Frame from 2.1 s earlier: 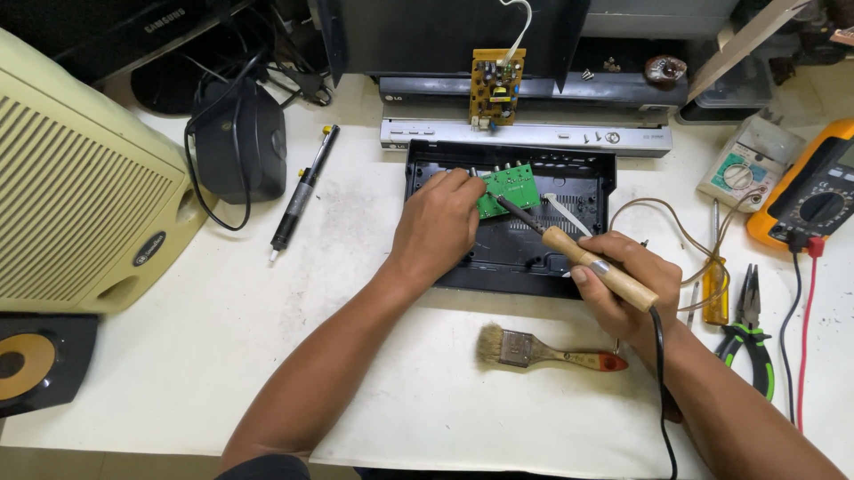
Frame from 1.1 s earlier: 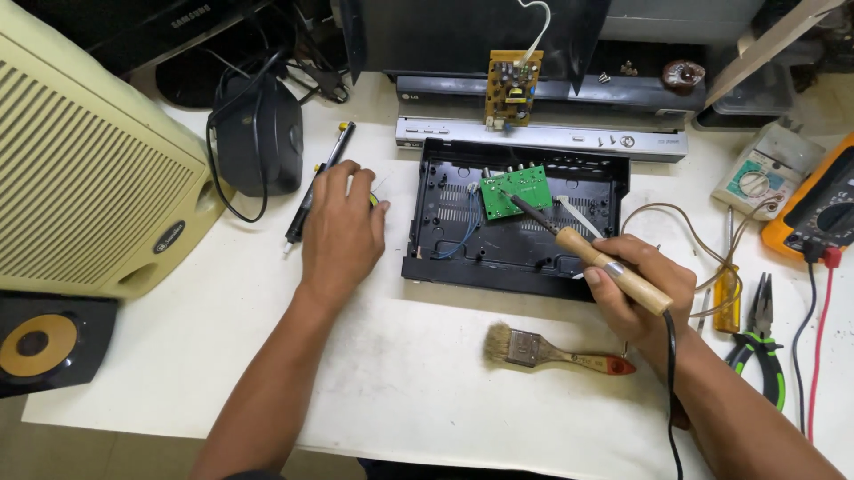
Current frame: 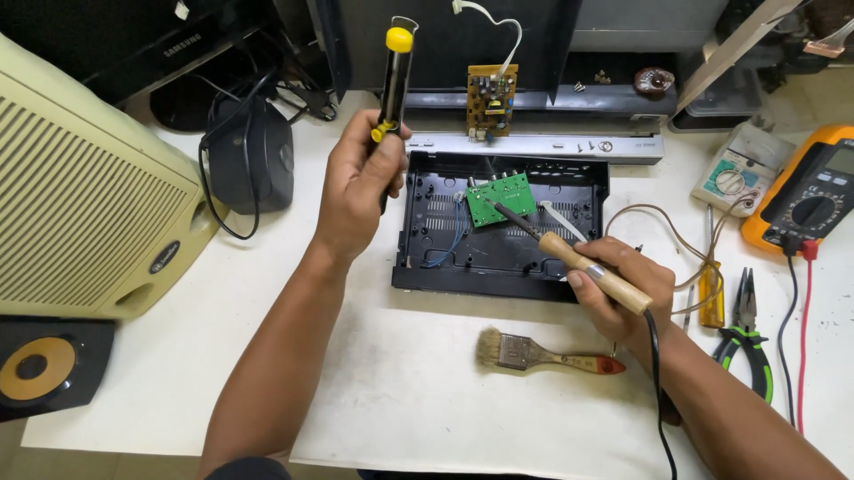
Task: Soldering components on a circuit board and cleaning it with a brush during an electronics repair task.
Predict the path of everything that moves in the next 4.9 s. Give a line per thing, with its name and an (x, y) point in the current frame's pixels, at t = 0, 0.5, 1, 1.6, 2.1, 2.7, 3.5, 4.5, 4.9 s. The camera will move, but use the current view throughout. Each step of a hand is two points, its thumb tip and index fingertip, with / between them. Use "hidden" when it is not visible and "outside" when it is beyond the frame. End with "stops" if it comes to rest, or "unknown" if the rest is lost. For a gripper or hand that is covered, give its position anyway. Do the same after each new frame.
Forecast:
black and yellow desoldering pump: (392, 113) (328, 123) (310, 123) (283, 133) (299, 130) (315, 127) (286, 126) (289, 122) (310, 132)
left hand: (393, 141)/(406, 135) (270, 110)/(361, 150) (294, 103)/(333, 115) (203, 98)/(312, 141) (236, 97)/(332, 145) (248, 98)/(332, 113) (264, 93)/(321, 127) (271, 101)/(306, 106) (283, 111)/(336, 127)

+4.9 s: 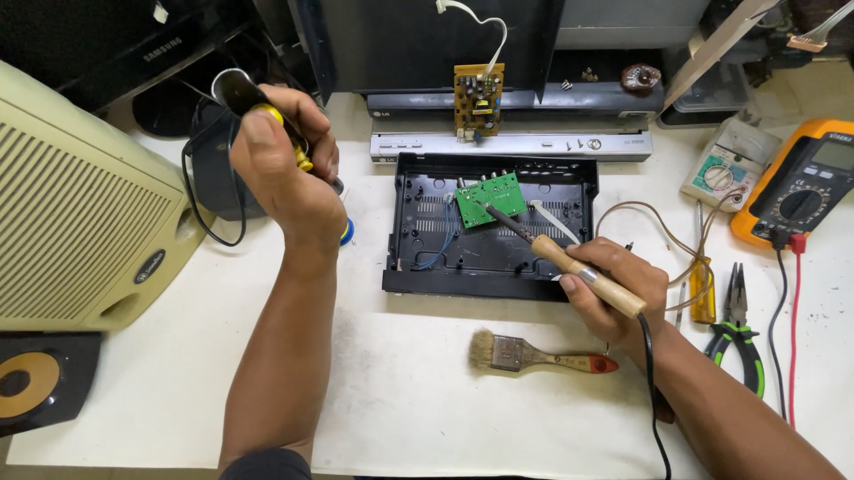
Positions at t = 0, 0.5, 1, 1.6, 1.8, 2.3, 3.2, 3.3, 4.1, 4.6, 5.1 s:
black and yellow desoldering pump: (288, 139) (287, 134) (288, 134) (315, 138) (325, 139) (364, 151) (362, 148) stops
left hand: (261, 117)/(319, 132) (258, 102)/(326, 135) (283, 122)/(317, 125) (264, 109)/(353, 140) (272, 97)/(363, 141) (362, 130)/(398, 140) (358, 122)/(391, 127) (358, 125)/(385, 119) (323, 112)/(402, 150) (333, 99)/(398, 147) (351, 123)/(385, 131)

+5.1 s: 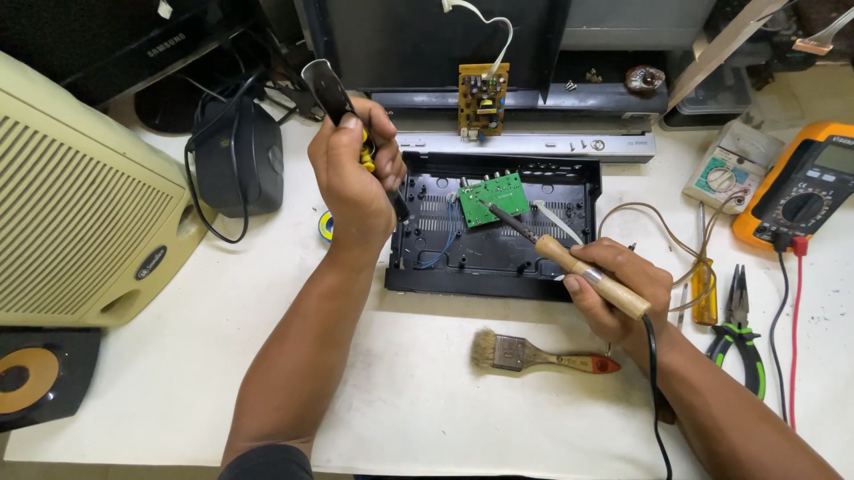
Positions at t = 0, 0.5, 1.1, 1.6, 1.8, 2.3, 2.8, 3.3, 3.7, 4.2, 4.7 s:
left hand: (357, 121)/(390, 129) (337, 107)/(404, 143) (354, 120)/(378, 114) (353, 121)/(385, 131) (346, 119)/(381, 131) (288, 107)/(383, 137) (365, 131)/(384, 131) (356, 122)/(387, 135) (347, 114)/(386, 136) (352, 115)/(382, 122) (349, 121)/(380, 129)

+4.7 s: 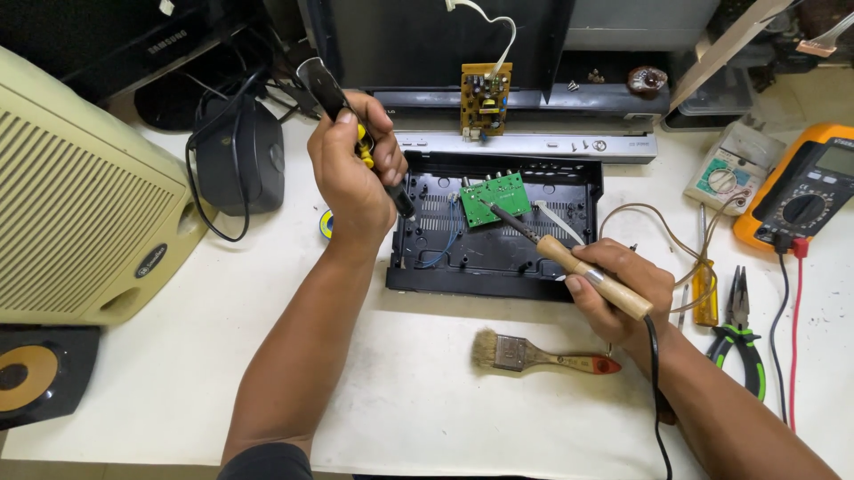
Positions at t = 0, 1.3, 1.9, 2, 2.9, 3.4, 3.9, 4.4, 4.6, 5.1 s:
black and yellow desoldering pump: (363, 141) (336, 128) (361, 138) (358, 134) (362, 136) (354, 139) (362, 145) (378, 102) (375, 107) (366, 121)
left hand: (352, 119)/(384, 127) (283, 76)/(352, 138) (352, 114)/(379, 124) (350, 115)/(375, 123) (328, 93)/(388, 139) (346, 117)/(363, 100) (333, 101)/(375, 125) (392, 99)/(366, 40) (367, 92)/(287, 20) (398, 97)/(334, 10)

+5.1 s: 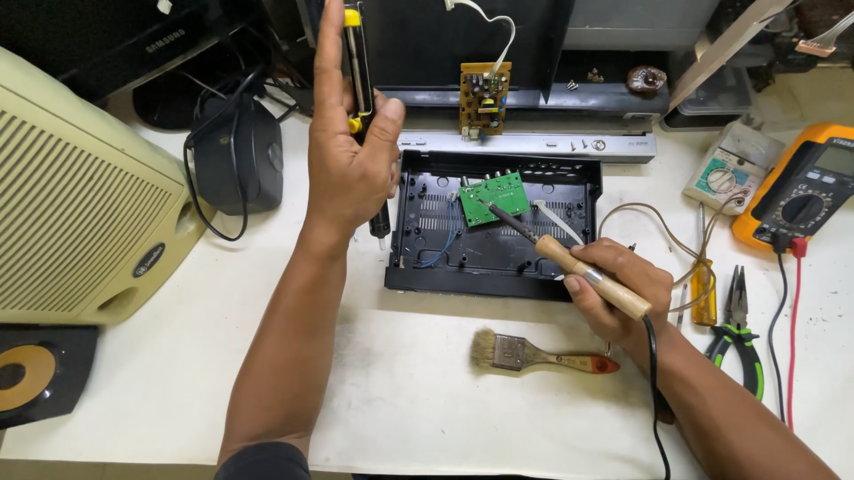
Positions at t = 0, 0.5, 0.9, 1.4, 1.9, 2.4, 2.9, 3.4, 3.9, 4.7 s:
black and yellow desoldering pump: (364, 120) (372, 130) (359, 126) (365, 129) (372, 119) (413, 104) (401, 150) (410, 159) (420, 159) (430, 163)
left hand: (396, 96)/(331, 9) (404, 101)/(368, 93) (402, 101)/(355, 96) (409, 103)/(366, 98) (405, 128)/(376, 86) (432, 117)/(417, 81) (409, 157)/(393, 127) (419, 170)/(408, 134) (432, 171)/(418, 132) (446, 174)/(431, 144)

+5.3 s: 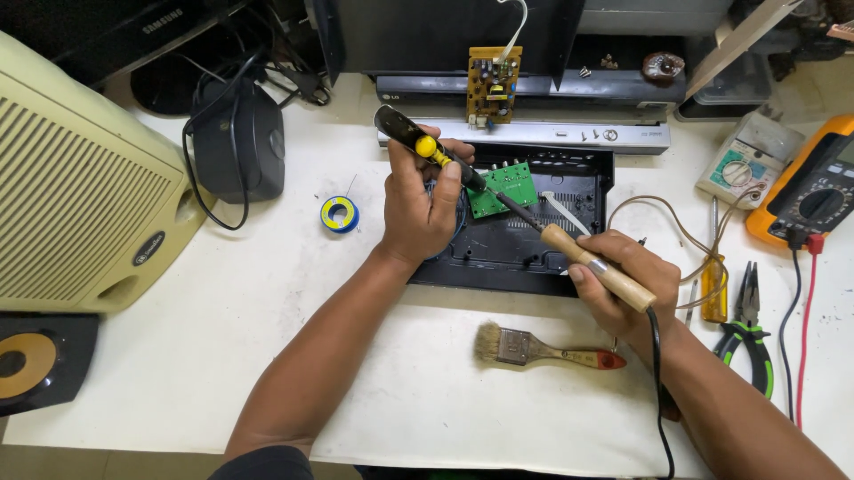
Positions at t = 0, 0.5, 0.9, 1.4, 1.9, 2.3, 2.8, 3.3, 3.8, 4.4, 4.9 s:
black and yellow desoldering pump: (436, 153) (438, 153) (438, 153) (425, 153) (424, 155) (422, 154) (338, 95) (326, 145) (325, 173) (334, 168) (334, 168)
blue and yellow solder spool: (339, 215) (339, 215) (339, 215) (339, 215) (339, 215) (339, 215) (339, 215) (339, 215) (339, 215) (339, 215) (357, 208)
left hand: (452, 164)/(439, 138) (453, 165)/(440, 137) (454, 165)/(441, 137) (443, 165)/(430, 139) (442, 165)/(429, 140) (440, 163)/(428, 137) (358, 97)/(328, 56) (340, 171)/(316, 131) (332, 192)/(320, 170) (334, 204)/(331, 186) (374, 223)/(359, 181)

